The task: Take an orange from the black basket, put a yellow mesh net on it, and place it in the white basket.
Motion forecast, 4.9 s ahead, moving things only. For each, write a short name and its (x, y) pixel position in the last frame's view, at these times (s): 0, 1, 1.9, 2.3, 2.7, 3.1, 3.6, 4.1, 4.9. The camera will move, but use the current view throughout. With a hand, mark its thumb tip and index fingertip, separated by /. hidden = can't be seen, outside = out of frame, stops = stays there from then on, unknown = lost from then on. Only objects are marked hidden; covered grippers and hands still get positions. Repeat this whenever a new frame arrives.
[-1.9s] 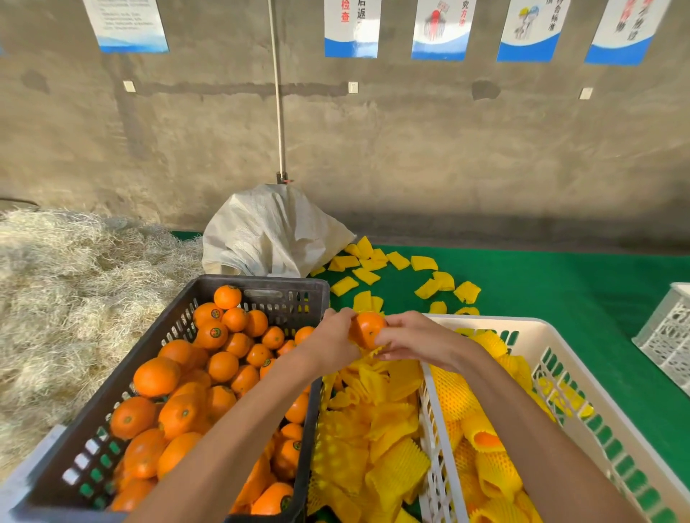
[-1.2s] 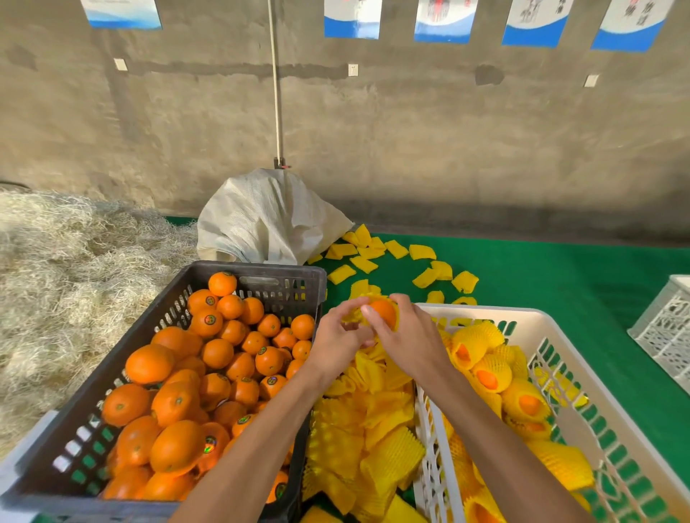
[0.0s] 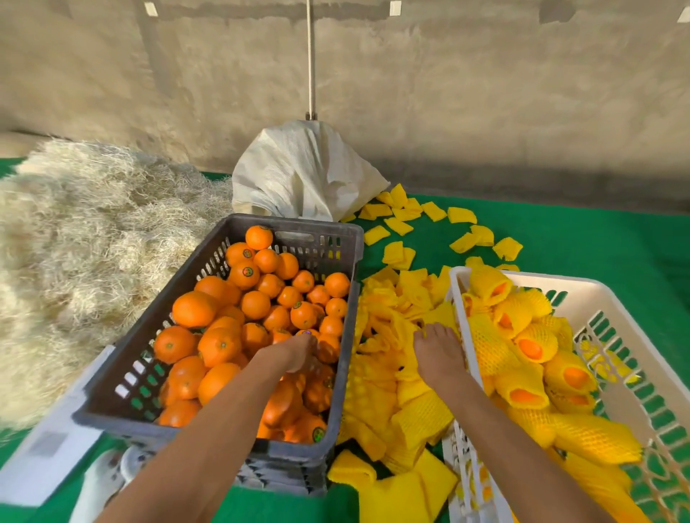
orange: (309, 343) (323, 309) (407, 267) (393, 263) (400, 258) (403, 257) (423, 294) (427, 326) (416, 284)
yellow mesh net: hidden (400, 339) (420, 296) (415, 295) (414, 308) (406, 317) (396, 328) (402, 330) (420, 287)
left hand: (317, 370)/(309, 353) (341, 323)/(311, 301) (419, 263)/(405, 264) (407, 259)/(387, 261) (420, 263)/(392, 252) (410, 250)/(403, 259) (429, 290)/(428, 292) (439, 319)/(423, 331) (432, 302)/(413, 260)
right hand: (426, 347)/(421, 330) (399, 362)/(412, 331) (430, 284)/(420, 285) (427, 296)/(430, 293) (419, 308)/(413, 317) (419, 333)/(435, 332) (409, 331)/(420, 304) (407, 348)/(418, 304) (407, 306)/(431, 271)

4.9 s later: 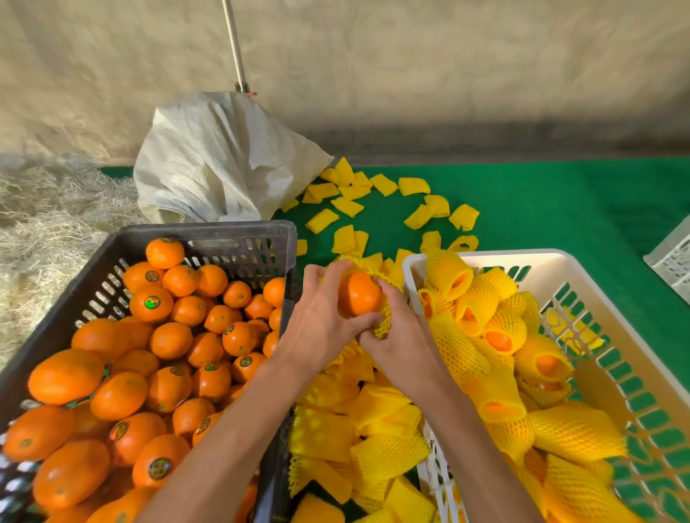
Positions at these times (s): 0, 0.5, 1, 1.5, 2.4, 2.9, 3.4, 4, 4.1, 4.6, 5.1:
orange: (361, 294) (372, 305) (371, 313) (375, 305) hidden hidden hidden hidden hidden hidden hidden
yellow mesh net: (369, 292) (368, 305) (371, 312) (375, 296) (453, 278) (543, 390) stops
orange: hidden hidden hidden hidden hidden hidden (271, 357) (350, 288) (361, 299) (344, 300) (333, 294)
yellow mesh net: hidden hidden hidden hidden hidden hidden (364, 319) (384, 289) (385, 286) (370, 293) (374, 298)
left hand: (382, 316)/(354, 264) (359, 324)/(361, 278) (367, 318)/(365, 276) (363, 314)/(371, 273) (326, 268)/(331, 263) (274, 348)/(271, 316) (277, 350)/(273, 355) (344, 269)/(346, 289) (359, 286)/(367, 297) (336, 272)/(361, 291) (325, 265)/(350, 294)
right hand: (353, 323)/(379, 274) (379, 298)/(378, 289) (387, 301)/(398, 277) (364, 303)/(389, 285) (451, 294)/(460, 281) (365, 379)/(365, 328) (359, 332)/(376, 318) (378, 302)/(378, 300) (385, 300)/(372, 300) (375, 309)/(375, 288) (376, 311)/(380, 326)

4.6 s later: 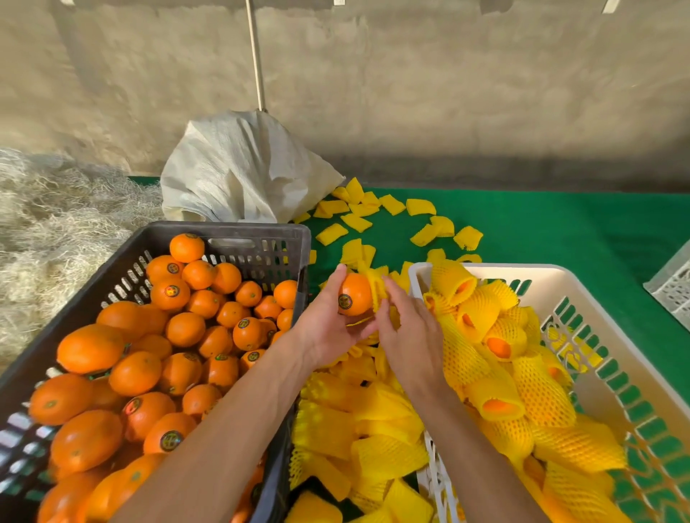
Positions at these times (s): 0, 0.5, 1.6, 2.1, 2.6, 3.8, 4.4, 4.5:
orange: (354, 294) (343, 288) (389, 327) (383, 328) (379, 324) (348, 286) (371, 292) (365, 286)
yellow mesh net: (378, 289) (382, 294) (369, 343) hidden hidden (369, 290) (379, 287) (369, 285)
left hand: (348, 266)/(370, 288) (339, 259)/(358, 291) (394, 297)/(397, 329) (385, 300)/(359, 337) (393, 307)/(362, 335) (373, 279)/(326, 261) (386, 292)/(375, 300) (379, 283)/(354, 282)
right hand: (382, 304)/(383, 285) (382, 307)/(386, 321) (358, 348)/(369, 322) (359, 351)/(364, 322) (353, 340)/(361, 318) (361, 314)/(379, 271) (394, 301)/(397, 279) (381, 304)/(382, 283)

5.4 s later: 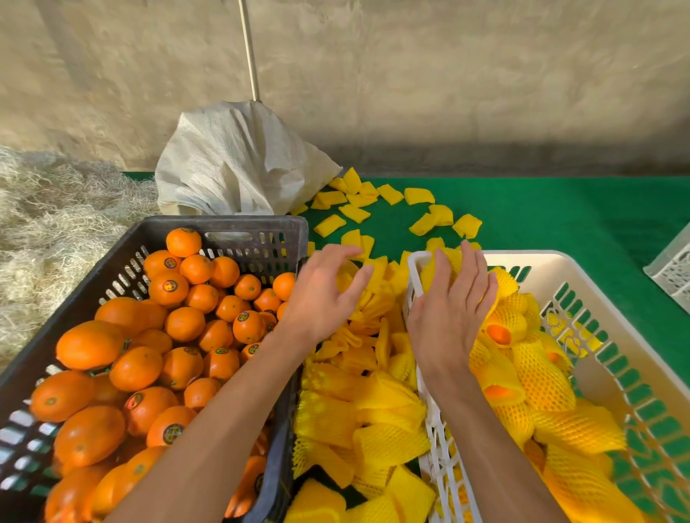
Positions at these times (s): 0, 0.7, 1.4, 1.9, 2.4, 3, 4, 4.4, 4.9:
yellow mesh net: (444, 270) (600, 390) stops
orange: hidden hidden (276, 296) (377, 272) (353, 282) (356, 282) (363, 266) (367, 270) (345, 261)
yellow mesh net: hidden hidden (375, 311) (376, 313) (379, 290) (379, 301) (372, 303) (375, 306) (372, 288)
left hand: (366, 266)/(362, 248) (279, 356)/(273, 352) (282, 296)/(270, 281) (383, 262)/(377, 264) (354, 262)/(341, 270) (354, 262)/(343, 266) (352, 249)/(359, 251) (359, 251)/(360, 247) (331, 242)/(343, 248)
right hand: (429, 296)/(442, 252) (392, 383)/(374, 369) (367, 311)/(376, 295) (374, 301)/(386, 299) (388, 284)/(383, 277) (394, 307)/(382, 308) (370, 320)/(365, 310) (377, 310)/(372, 303) (386, 295)/(376, 290)

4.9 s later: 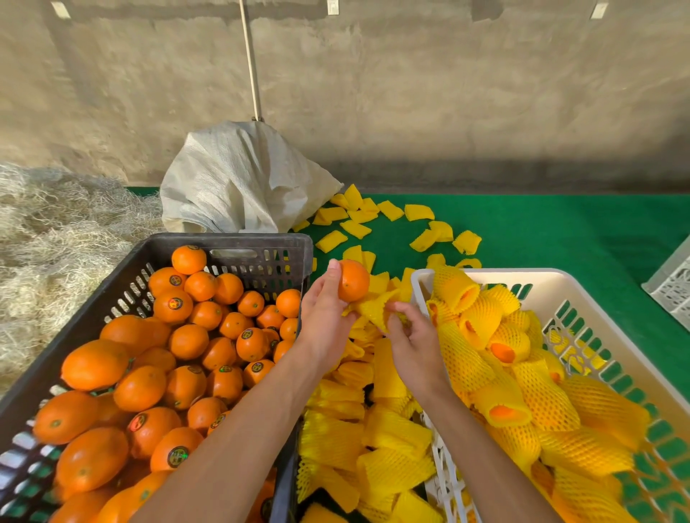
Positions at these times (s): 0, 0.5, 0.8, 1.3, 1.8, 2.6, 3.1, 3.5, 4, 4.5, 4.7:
orange: (351, 280) (372, 289) (379, 294) (378, 313) (335, 275) (358, 298) (364, 308) (351, 295) (354, 285) (376, 312) (376, 318)
yellow mesh net: (377, 307) (395, 319) (379, 328) (386, 338) (386, 303) (401, 309) (406, 312) (405, 303) (389, 312) (391, 314) (388, 319)
left hand: (338, 262)/(349, 267) (362, 269)/(371, 272) (382, 279)/(373, 269) (386, 299)/(386, 291) (330, 263)/(334, 261) (367, 277)/(367, 279) (370, 284)/(377, 285) (364, 281)/(363, 267) (374, 275)/(354, 272) (371, 276)/(374, 297) (373, 281)/(388, 291)
right hand: (391, 314)/(381, 309) (388, 323)/(383, 316) (372, 340)/(379, 333) (367, 345)/(382, 321) (381, 319)/(373, 305) (391, 309)/(390, 294) (398, 314)/(395, 309) (396, 325)/(377, 335) (384, 307)/(347, 325) (392, 309)/(368, 308) (391, 308)/(370, 308)

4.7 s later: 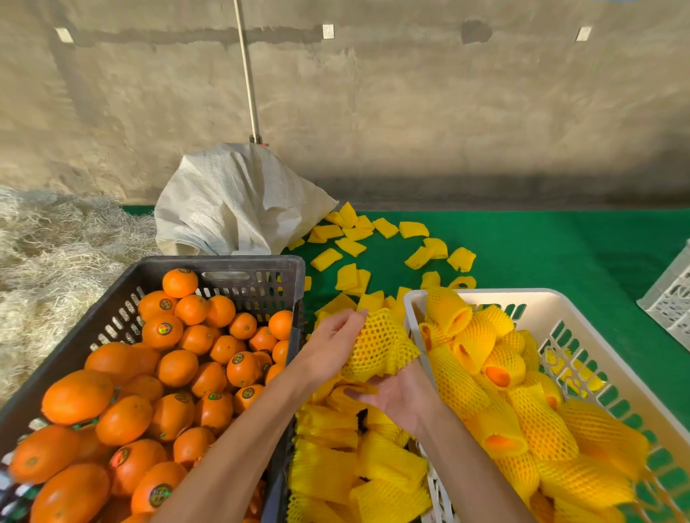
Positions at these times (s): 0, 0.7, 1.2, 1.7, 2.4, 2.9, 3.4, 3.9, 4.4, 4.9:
orange: (368, 343) (381, 337) (358, 323) (370, 335) (448, 314) (576, 378) stops
yellow mesh net: (379, 345) (390, 337) (357, 324) (372, 335) (447, 314) (577, 379) stops
orange: hidden hidden hidden hidden hidden hidden hidden hidden (268, 300) (356, 307)
yellow mesh net: hidden hidden hidden hidden hidden hidden (341, 357) (347, 354) (353, 350) (368, 339)
left hand: (363, 307)/(379, 316) (385, 331)/(388, 329) (333, 287)/(357, 301) (335, 307)/(337, 324) (343, 295)/(365, 314) (328, 293)/(342, 304) (292, 284)/(308, 299) (256, 384)/(244, 345) (287, 305)/(255, 285) (346, 289)/(359, 310)
right hand: (382, 334)/(362, 332) (399, 322)/(362, 329) (374, 331)/(373, 324) (354, 344)/(398, 304) (428, 311)/(469, 291) (344, 420)/(341, 386) (343, 369)/(349, 359) (345, 355)/(352, 335) (349, 341)/(361, 347) (388, 314)/(386, 318)

